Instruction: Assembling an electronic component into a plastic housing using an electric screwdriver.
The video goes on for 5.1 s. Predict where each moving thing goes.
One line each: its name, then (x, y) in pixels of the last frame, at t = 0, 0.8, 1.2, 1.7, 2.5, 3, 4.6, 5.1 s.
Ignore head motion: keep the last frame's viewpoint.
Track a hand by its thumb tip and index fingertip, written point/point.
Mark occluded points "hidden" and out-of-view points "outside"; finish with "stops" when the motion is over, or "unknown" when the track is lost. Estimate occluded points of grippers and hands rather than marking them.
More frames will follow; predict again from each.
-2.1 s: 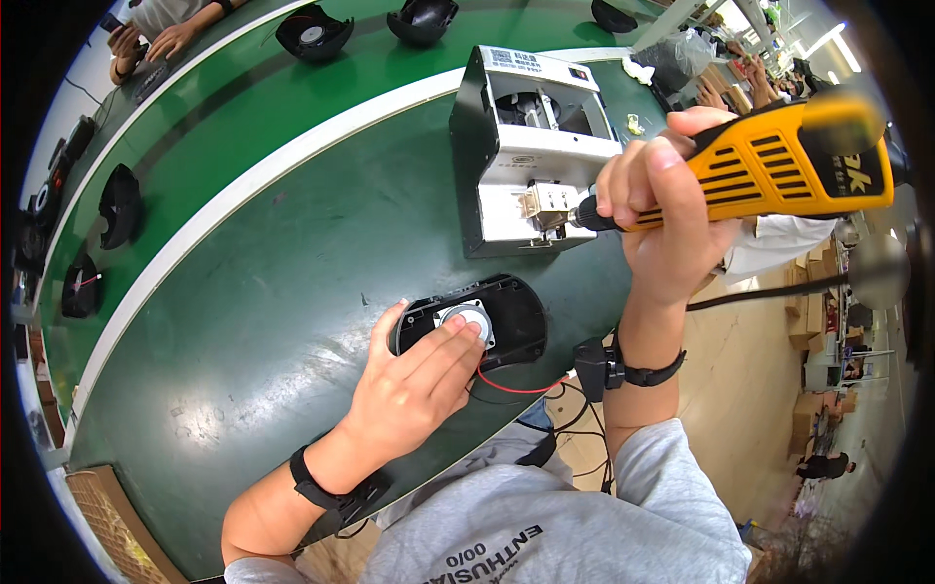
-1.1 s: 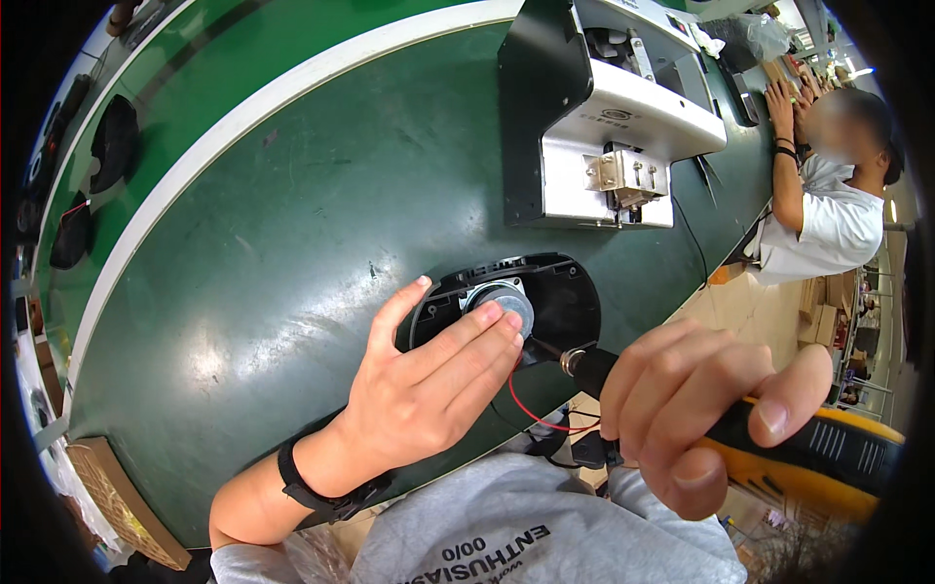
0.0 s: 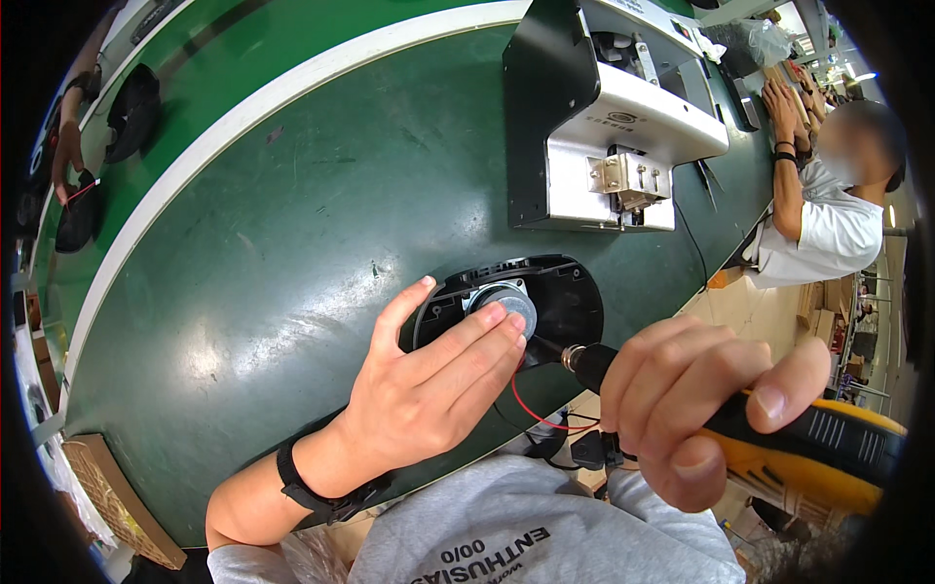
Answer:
yellow electric screwdriver: (745, 426) (734, 453) (772, 466) (823, 209) outside outside (394, 47) (372, 72)
black plastic housing with fitted speaker: (508, 312) (509, 320) (506, 327) (245, 293) (85, 180) (76, 133) stops
left hand: (497, 385)/(514, 346) (498, 379)/(516, 346) (494, 357)/(511, 336) (312, 294)/(275, 249) (106, 175)/(75, 171) (362, 236)/(358, 232) (330, 238)/(325, 223) (340, 260)/(342, 234)
right hand: (679, 477)/(773, 387) (640, 465)/(733, 406) (603, 445)/(693, 394) (681, 286)/(711, 179) (334, 204)/(350, 199) (341, 254)/(297, 196) (317, 259)/(282, 217) (318, 266)/(277, 233)

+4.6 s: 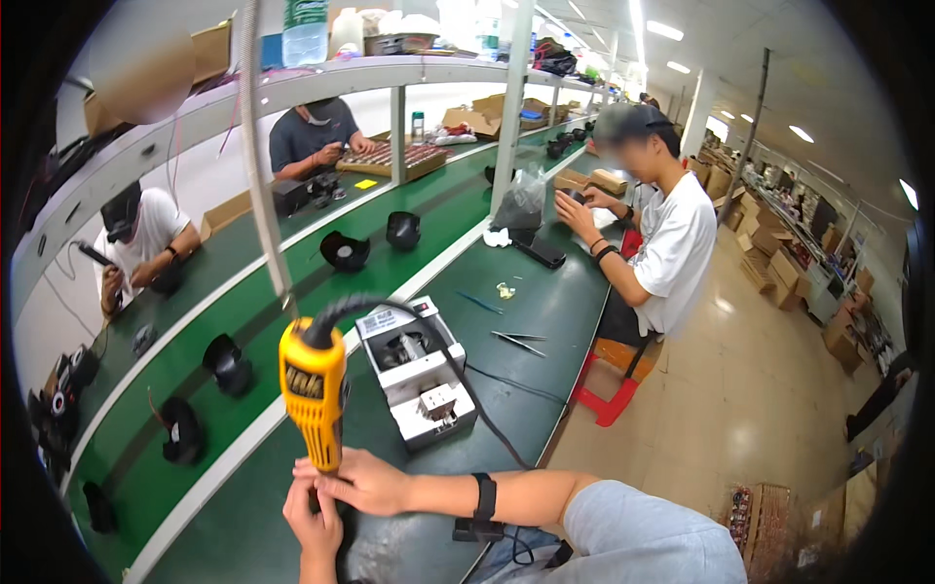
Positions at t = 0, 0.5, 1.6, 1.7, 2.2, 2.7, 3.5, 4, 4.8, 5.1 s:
yellow electric screwdriver: (314, 394) (311, 405) (406, 372) (412, 379) (416, 369) (409, 384) (401, 385) (380, 391) (373, 393) (382, 391)
left hand: (325, 483)/(320, 476) (332, 490)/(330, 479) (358, 484)/(347, 475) (358, 484)/(349, 474) (357, 485)/(351, 484) (352, 489)/(347, 480) (328, 491)/(336, 502) (349, 484)/(340, 472) stops
right hand: (318, 482)/(299, 471) (320, 487)/(299, 479) (332, 474)/(313, 472) stops

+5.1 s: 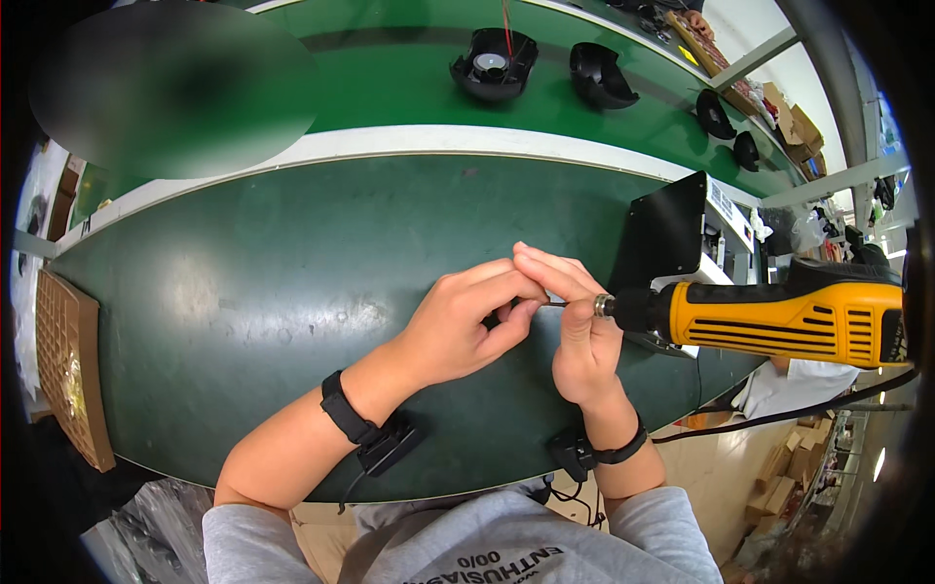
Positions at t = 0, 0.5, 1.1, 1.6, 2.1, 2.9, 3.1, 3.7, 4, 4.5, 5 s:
yellow electric screwdriver: (763, 317) (748, 314) (672, 227) (672, 214) (665, 199) (631, 198) (624, 201) (727, 270) (669, 220) (662, 194) (727, 207)
black plastic housing: hidden hidden hidden hidden (162, 113) (162, 113) (162, 113) (162, 113) (186, 102) (195, 103) (232, 85)
left hand: (527, 307)/(542, 293) (517, 302)/(528, 289) (489, 292)/(489, 290) (496, 291)/(489, 291) (484, 286)/(482, 266) (486, 288)/(487, 274) (481, 291)/(485, 281) (478, 237)/(463, 237) (186, 125)/(150, 118) (208, 119)/(187, 117) (224, 145)/(197, 138)
right hand: (573, 307)/(521, 257) (549, 299)/(508, 259) (508, 293)/(483, 253) (533, 281)/(492, 248) (510, 280)/(478, 251) (491, 289)/(469, 250) (487, 291)/(477, 241) (602, 301)/(603, 244) (532, 282)/(544, 244) (537, 264)/(546, 215) (577, 265)/(589, 212)

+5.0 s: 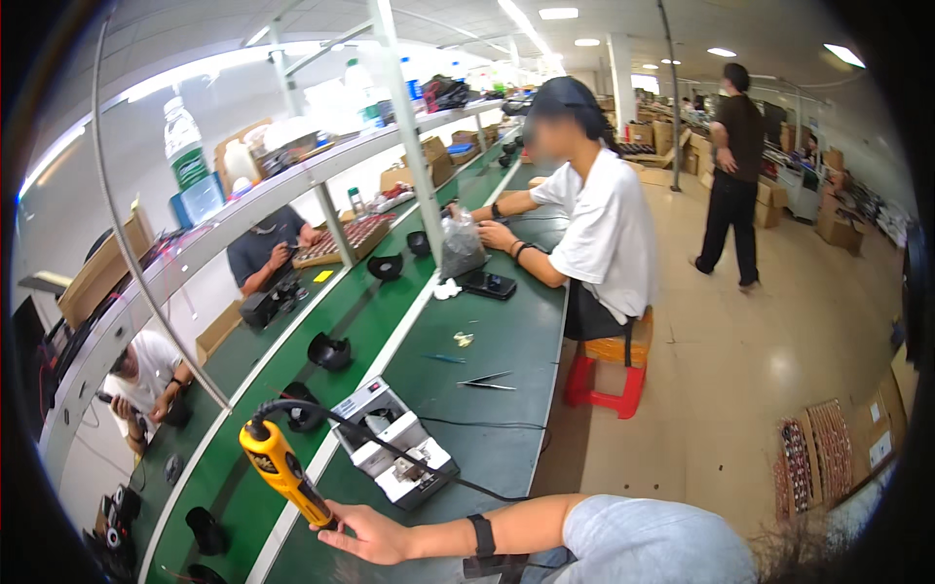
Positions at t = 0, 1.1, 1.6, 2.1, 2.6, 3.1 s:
yellow electric screwdriver: (288, 474) (396, 371) stops
black plastic housing: (202, 577) (424, 547) (387, 577) stops
left hand: outside (394, 557)/(355, 538) (430, 583)/(378, 560) outside/(380, 560) stops
right hand: (323, 534)/(309, 511) (383, 579)/(369, 566) (415, 578)/(410, 553) (422, 576)/(413, 556) (420, 577)/(398, 559) (417, 574)/(404, 558)

